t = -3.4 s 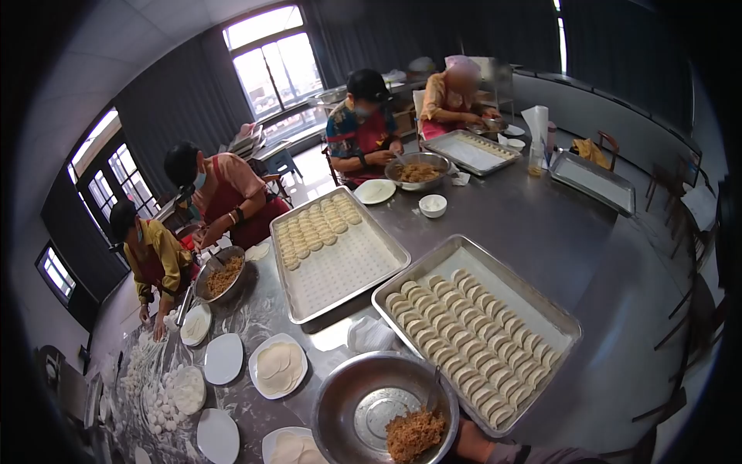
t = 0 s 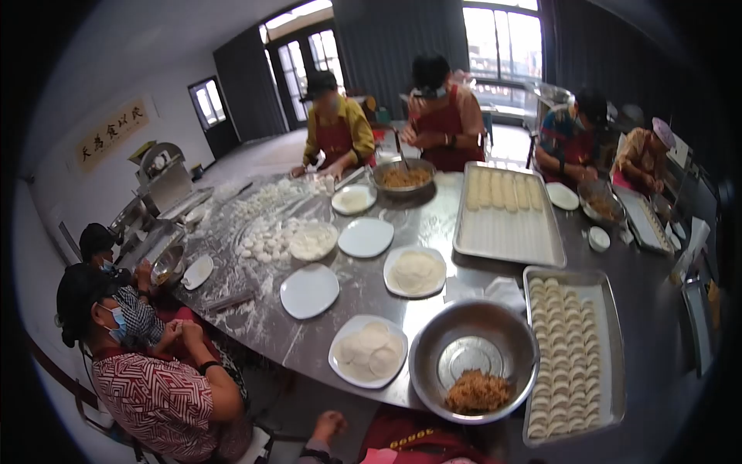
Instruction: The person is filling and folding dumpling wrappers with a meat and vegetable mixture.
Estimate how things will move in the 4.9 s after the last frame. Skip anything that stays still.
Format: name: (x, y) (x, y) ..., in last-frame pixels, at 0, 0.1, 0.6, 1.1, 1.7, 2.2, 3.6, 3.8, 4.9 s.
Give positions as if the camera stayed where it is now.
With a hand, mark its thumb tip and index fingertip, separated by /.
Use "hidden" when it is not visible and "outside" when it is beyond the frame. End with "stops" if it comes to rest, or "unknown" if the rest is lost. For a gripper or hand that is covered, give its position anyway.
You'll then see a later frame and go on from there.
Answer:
round dumpling wrapper: hidden hidden (350, 349) (349, 347) (346, 350) (336, 342) (384, 366) (386, 369) (399, 375)
flat metal filling spatula: (523, 372) (523, 372) (523, 372) (523, 372) (523, 372) (521, 367) (515, 386) (515, 391) (513, 393)
left hand: (338, 414)/(342, 414) (315, 407)/(319, 407) (345, 352)/(343, 343) (335, 344)/(332, 343) (336, 344)/(334, 340) (328, 341)/(327, 335) (377, 363)/(381, 350) (379, 365)/(384, 353) (391, 369)/(399, 357)
right hand: (530, 463)/(530, 458) (556, 455)/(553, 457) (588, 406)/(590, 399) (546, 415)/(548, 407) (540, 363)/(547, 344) (533, 356)/(535, 354) (551, 383)/(541, 383) (547, 390)/(541, 393) (523, 405)/(521, 398)

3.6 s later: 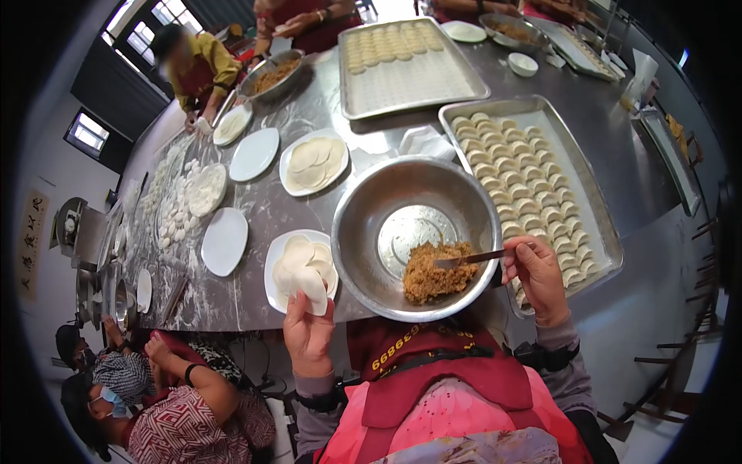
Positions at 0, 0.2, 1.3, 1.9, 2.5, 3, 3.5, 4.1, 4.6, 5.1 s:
round dumpling wrapper: (307, 290) (311, 292) (327, 295) (336, 292) (338, 292) (354, 290) (361, 289) (402, 266) (396, 270) (349, 263)
flat metal filling spatula: (473, 259) (476, 266) (472, 271) (467, 271) (481, 274) (478, 274) (474, 275) (432, 275) (438, 275) (470, 253)
left hand: (296, 292)/(297, 273) (300, 293)/(302, 274) (313, 293)/(318, 273) (320, 290)/(329, 271) (323, 290)/(333, 273) (329, 287)/(346, 272) (335, 284)/(352, 270) (345, 262)/(397, 238) (348, 263)/(391, 245) (309, 262)/(341, 242)
right hand: (522, 243)/(507, 245) (519, 255)/(512, 259) (493, 285)/(485, 276) (501, 279)/(492, 271) (497, 270)/(490, 266) (497, 268)/(487, 264) (504, 262)/(493, 261) (471, 320)/(461, 308) (498, 269)/(487, 264) (521, 245)/(510, 241)

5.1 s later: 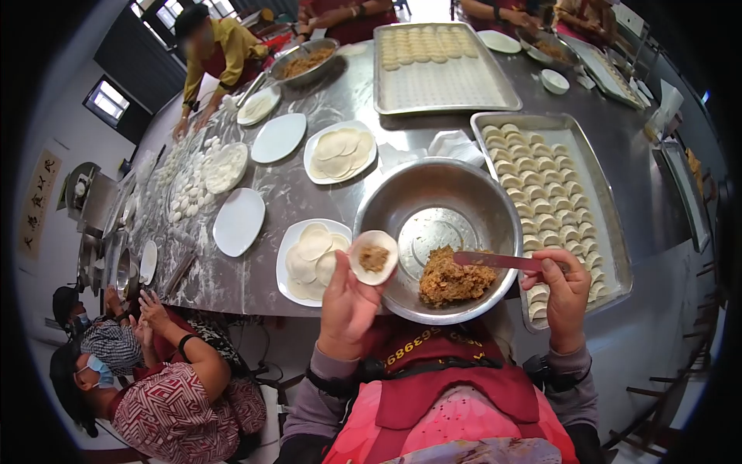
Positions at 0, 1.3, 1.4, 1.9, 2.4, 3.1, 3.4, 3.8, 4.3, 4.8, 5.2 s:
round dumpling wrapper: (373, 258) (360, 279) (363, 279) (422, 271) (404, 265) (433, 274) (446, 280) (428, 281) (407, 277) (428, 281) (397, 271)
flat metal filling spatula: (496, 261) (487, 281) (490, 279) (469, 268) (459, 273) (463, 269) (453, 278) (469, 269) (498, 266) (445, 283) (449, 293)
left hand: (333, 252)/(366, 235) (330, 279)/(346, 262) (333, 278)/(351, 262) (375, 256)/(419, 246) (361, 254)/(400, 241) (386, 256)/(430, 249) (392, 258)/(447, 255) (376, 261)/(428, 254) (360, 262)/(404, 251) (375, 260)/(432, 255) (342, 258)/(399, 249)
right hand: (547, 258)/(536, 254) (512, 276)/(504, 273) (524, 270)/(515, 268) (514, 289)/(511, 279) (502, 305)/(502, 292) (504, 259)/(501, 251) (497, 255)/(492, 254) (516, 252)/(511, 251) (545, 283)/(545, 274) (492, 315)/(490, 306) (495, 330)/(490, 322)

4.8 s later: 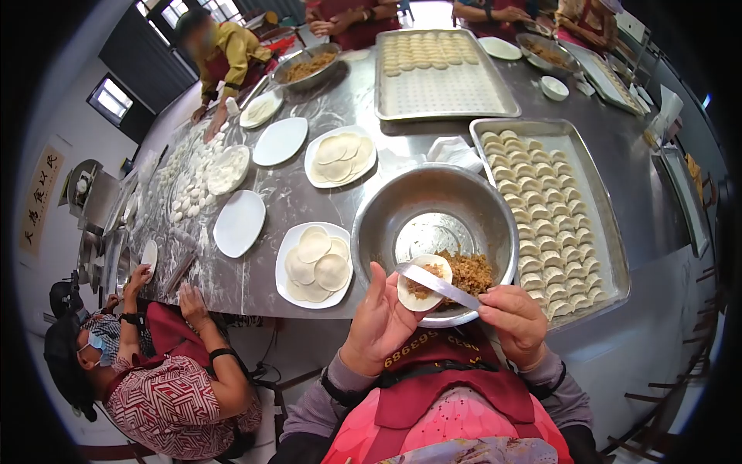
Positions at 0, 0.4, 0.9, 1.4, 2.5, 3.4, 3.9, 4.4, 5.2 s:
round dumpling wrapper: (423, 283) (394, 273) (377, 269) (401, 279) (455, 294) (437, 284) (438, 285) (438, 290) (439, 300)
flat metal filling spatula: (439, 285) (444, 295) (523, 269) (517, 282) hidden hidden hidden hidden hidden
left hand: (371, 262)/(428, 258) (340, 259)/(396, 251) (342, 262)/(368, 245) (372, 268)/(394, 255) (433, 278)/(458, 268) (440, 301)/(431, 261) (448, 301)/(442, 266) (448, 300)/(446, 272) (450, 313)/(451, 282)
right hand: (487, 317)/(483, 308) (489, 333)/(484, 324) (564, 289)/(565, 284) (544, 295)/(546, 288) (474, 309)/(479, 305) (459, 292)/(464, 278) (460, 293)/(469, 280) (463, 293)/(465, 283) (460, 296)/(467, 288)

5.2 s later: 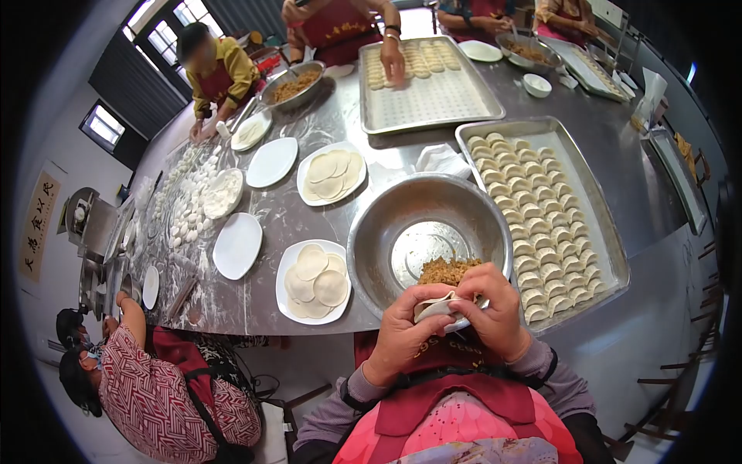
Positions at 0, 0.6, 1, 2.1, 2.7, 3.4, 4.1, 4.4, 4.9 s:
round dumpling wrapper: (435, 307) (436, 307) (433, 301) (430, 294) (423, 299) (422, 301) (420, 300) (418, 298) (423, 323)
left hand: (447, 318)/(445, 289) (442, 317)/(446, 289) (439, 307)/(435, 272) (426, 300)/(428, 271) (419, 302)/(417, 270) (423, 312)/(413, 272) (418, 311)/(411, 273) (416, 312)/(409, 273) (422, 317)/(419, 287)
right hand: (455, 301)/(461, 293) (451, 309)/(457, 303) (452, 303)/(454, 294) (439, 299)/(445, 291) (434, 299)/(435, 291) (426, 297)/(428, 291) (420, 299)/(420, 287) (414, 300)/(412, 281) (415, 311)/(406, 307)

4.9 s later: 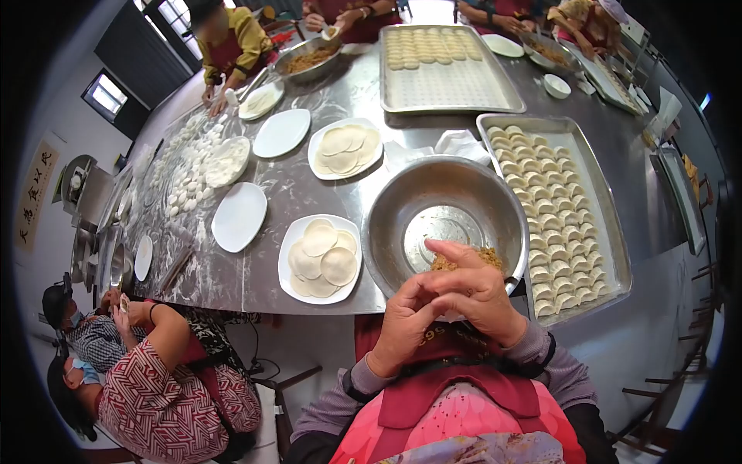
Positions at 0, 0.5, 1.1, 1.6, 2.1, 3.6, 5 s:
round dumpling wrapper: (446, 309) (440, 295) (450, 292) (457, 292) (453, 293) hidden (622, 245)
left hand: (444, 302)/(442, 270) (450, 304)/(439, 272) (432, 285)/(451, 262) (426, 277)/(459, 266) (427, 279)/(456, 266) (434, 272)/(466, 274) (314, 249)/(340, 238)
right hand: (441, 295)/(433, 290) (447, 296)/(439, 282) (454, 288)/(451, 263) (473, 282)/(462, 270) (460, 285)/(453, 269) (439, 315)/(441, 305) (628, 244)/(622, 238)

